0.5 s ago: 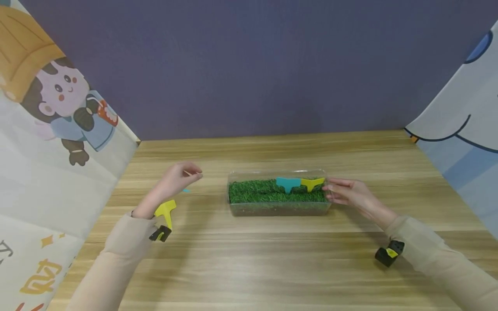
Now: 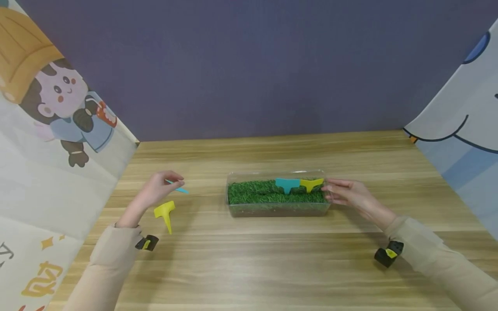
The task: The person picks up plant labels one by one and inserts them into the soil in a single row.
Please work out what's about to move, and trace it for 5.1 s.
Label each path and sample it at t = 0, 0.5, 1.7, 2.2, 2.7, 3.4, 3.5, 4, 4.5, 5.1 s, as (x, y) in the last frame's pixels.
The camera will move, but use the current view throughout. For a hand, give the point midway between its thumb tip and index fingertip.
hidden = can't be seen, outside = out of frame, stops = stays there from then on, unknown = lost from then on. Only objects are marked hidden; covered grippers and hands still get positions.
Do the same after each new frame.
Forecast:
yellow T-shaped plant label: (165, 213) (165, 213) (166, 211) (167, 212) (168, 211) (169, 210) (170, 210) (174, 207) (183, 200) (194, 184)
left hand: (183, 182) (172, 195) (166, 211) (167, 213) (166, 215) (168, 206) (169, 205) (175, 201) (183, 193) (193, 178)

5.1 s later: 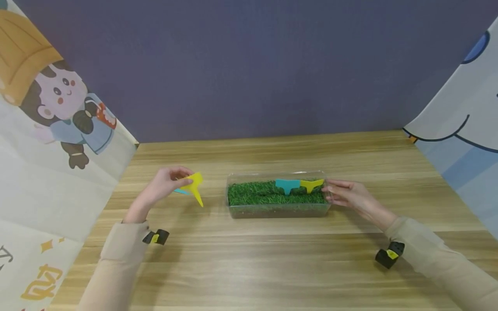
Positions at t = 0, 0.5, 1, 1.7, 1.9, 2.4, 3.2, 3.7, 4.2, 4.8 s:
yellow T-shaped plant label: (194, 185) (204, 175) (223, 168) (248, 169) (253, 171) (262, 174) (264, 180) (264, 182) stops
left hand: (193, 179) (206, 168) (224, 163) (251, 163) (256, 165) (266, 170) (268, 178) (268, 180) stops

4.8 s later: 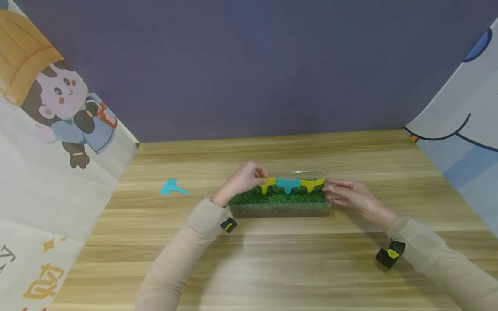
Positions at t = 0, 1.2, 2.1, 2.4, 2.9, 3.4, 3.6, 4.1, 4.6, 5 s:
left hand: (270, 182) (269, 180) (237, 172) (226, 171) (208, 171) (193, 172) (188, 173) (178, 174) (172, 178) (170, 182)

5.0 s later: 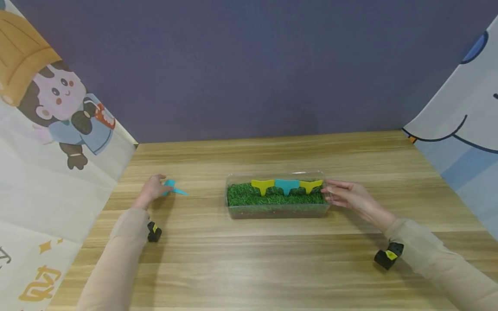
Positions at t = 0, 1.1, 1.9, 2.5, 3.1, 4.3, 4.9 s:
blue T-shaped plant label: (171, 188) (173, 186) (172, 185) (173, 182) (182, 181) (202, 163) (222, 166)
left hand: (168, 183) (169, 186) (167, 185) (168, 178) (177, 174) (201, 158) (222, 162)

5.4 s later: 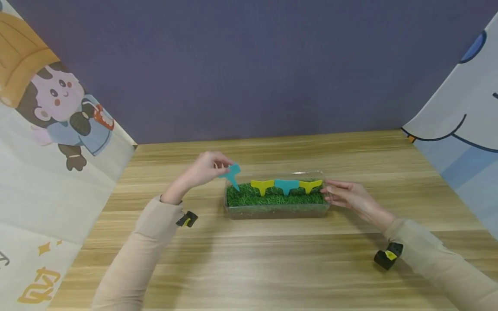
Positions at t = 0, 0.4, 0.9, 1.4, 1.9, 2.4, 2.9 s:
blue T-shaped plant label: (231, 175) (234, 178) (236, 182) (237, 185) stops
left hand: (232, 169) (237, 172) (239, 176) (241, 180) (244, 183) stops

